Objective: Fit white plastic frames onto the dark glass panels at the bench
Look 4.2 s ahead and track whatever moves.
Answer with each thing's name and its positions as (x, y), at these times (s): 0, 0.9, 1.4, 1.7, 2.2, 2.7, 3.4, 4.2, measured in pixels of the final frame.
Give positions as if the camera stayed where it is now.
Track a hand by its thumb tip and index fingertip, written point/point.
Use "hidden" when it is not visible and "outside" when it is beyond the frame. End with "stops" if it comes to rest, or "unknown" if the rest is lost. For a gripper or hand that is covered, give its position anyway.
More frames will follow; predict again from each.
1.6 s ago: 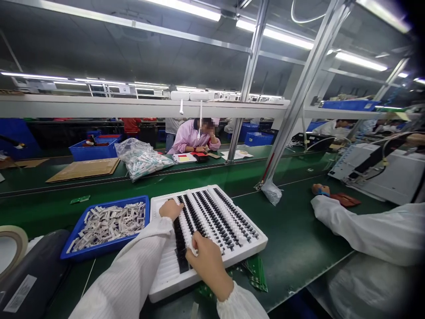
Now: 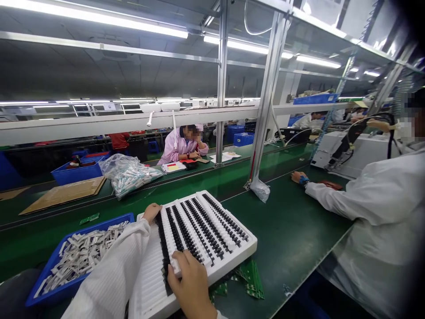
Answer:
white slotted tray of dark glass panels: (189, 244) (183, 237) stops
stack of dark glass panels: hidden (175, 277) (165, 282) (166, 281) (162, 280) (158, 259) (137, 265) (131, 274)
right hand: (174, 262)/(171, 258) (180, 257)/(178, 252) (167, 281)/(164, 281) (168, 282)/(164, 278) (163, 282)/(165, 281) (163, 261)/(164, 263) (144, 253)/(140, 256) (126, 290)/(133, 265)

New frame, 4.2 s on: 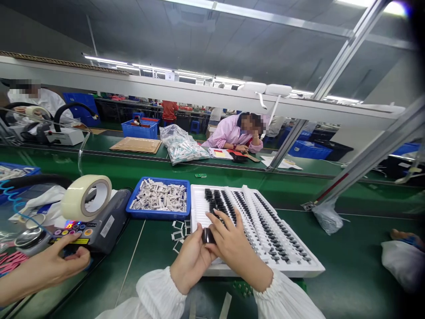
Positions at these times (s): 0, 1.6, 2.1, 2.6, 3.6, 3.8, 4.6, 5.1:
blue wrist strap with coiled cord: hidden outside (147, 176) (139, 197) (146, 206) stops
stack of dark glass panels: (208, 236) hidden hidden outside (177, 296) (185, 295) (212, 266) (209, 258)
right hand: (202, 245)/(206, 229) outside (132, 130)/(134, 139) (138, 182)/(140, 178) (229, 268)/(229, 258) (228, 262)/(230, 260) (217, 254)/(217, 259) (213, 242)/(214, 253)

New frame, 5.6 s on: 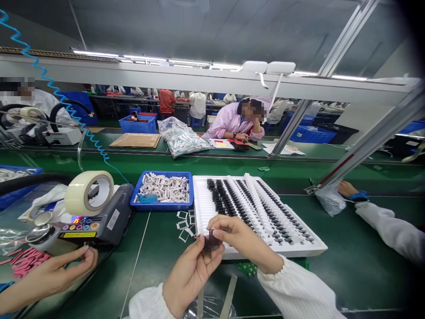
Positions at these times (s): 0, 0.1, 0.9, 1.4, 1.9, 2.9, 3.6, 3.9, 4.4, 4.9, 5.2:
stack of dark glass panels: (212, 241) (209, 242) (201, 254) (207, 270) (200, 271) (195, 265) (191, 252) (190, 232) (200, 244) (197, 258) (193, 253)
left hand: (204, 234)/(211, 235) (203, 233)/(209, 234) (204, 249)/(208, 253) (211, 266)/(218, 262) (201, 262)/(214, 265) (200, 260)/(206, 266) (194, 242)/(202, 246) (198, 226)/(204, 232) (203, 237)/(209, 237) (201, 248)/(207, 252) (197, 244)/(202, 245)
right hand: (209, 231)/(209, 238) (206, 233)/(206, 239) (202, 276)/(191, 242) (201, 289)/(193, 267) (236, 235)/(237, 237) (229, 224)/(228, 223) (226, 229)/(225, 230) (223, 225)/(220, 223) (202, 258)/(191, 233) (220, 226)/(216, 217) (224, 222)/(226, 222)

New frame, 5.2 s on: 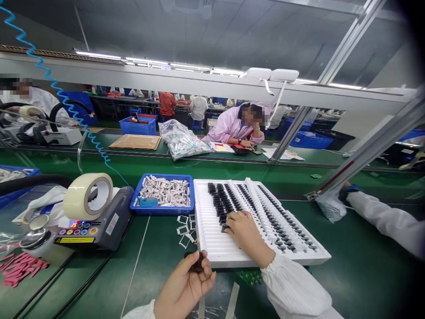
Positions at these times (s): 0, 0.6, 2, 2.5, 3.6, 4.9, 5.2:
stack of dark glass panels: (195, 261) (188, 240) (204, 250) (209, 252) (205, 250) outside (130, 235)
left hand: (199, 251)/(205, 253) (191, 229)/(195, 231) (207, 244)/(214, 244) (214, 246)/(220, 246) (210, 246)/(215, 243) outside/(149, 288) (125, 260)/(130, 256)
right hand: (227, 228)/(228, 229) (228, 226)/(225, 227) (251, 243)/(251, 243) (239, 248)/(242, 249) (238, 237)/(242, 240) outside/(115, 305) (131, 252)/(135, 229)

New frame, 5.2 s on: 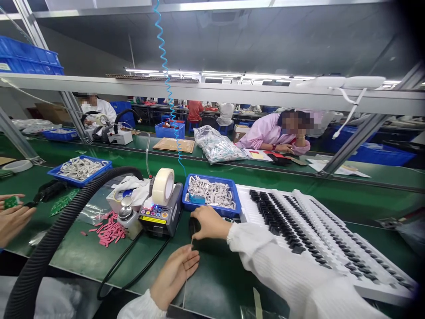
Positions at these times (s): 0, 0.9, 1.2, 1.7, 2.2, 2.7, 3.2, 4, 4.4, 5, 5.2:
stack of dark glass panels: (194, 227) (193, 216) (194, 216) stops
stack of dark glass panels: hidden hidden hidden (275, 227) (276, 229) (275, 230) (282, 253) (251, 250) (251, 249) (250, 246) (259, 244)
left hand: (191, 248)/(192, 245) (189, 219)/(192, 219) (191, 221)/(193, 222) (196, 228)/(197, 225) (213, 230)/(210, 228) (221, 233)/(218, 231) (293, 255)/(284, 243) (248, 236)/(261, 246) (247, 235)/(260, 244) (249, 231)/(256, 239) (250, 228)/(262, 239)
right hand: (193, 242)/(193, 223) (197, 219)/(198, 210) (249, 201)/(244, 191) (279, 232)/(274, 225) (277, 233)/(272, 227) (273, 232)/(277, 232) (285, 257)/(272, 253) (269, 223)/(271, 217) (270, 225)/(264, 218) (273, 218)/(271, 219) (273, 237)/(263, 233)

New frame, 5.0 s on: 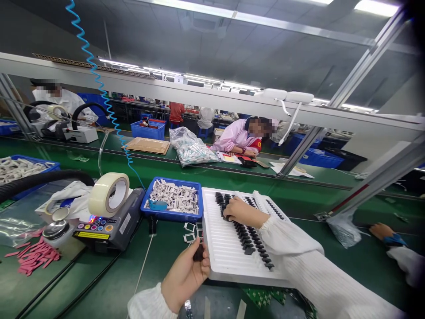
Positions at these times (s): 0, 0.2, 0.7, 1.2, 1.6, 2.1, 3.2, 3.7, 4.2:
stack of dark glass panels: (199, 253) (206, 249) (197, 253) (193, 257) (195, 266) (199, 265) (198, 266) (193, 264) (189, 263)
left hand: (200, 236)/(205, 245) (201, 233)/(212, 244) (193, 239)/(203, 251) (193, 244)/(202, 241) (197, 255)/(207, 250) (189, 243)/(206, 242) (204, 261)/(208, 260) (198, 257)/(203, 257) (196, 258)/(199, 257)
right hand: (228, 220)/(226, 220) (218, 242)/(211, 238) (199, 259)/(189, 243) (191, 270)/(180, 251) (191, 282)/(184, 261) (192, 277)/(191, 268) (225, 215)/(225, 209) (226, 215)/(223, 212) (223, 217)/(225, 217)

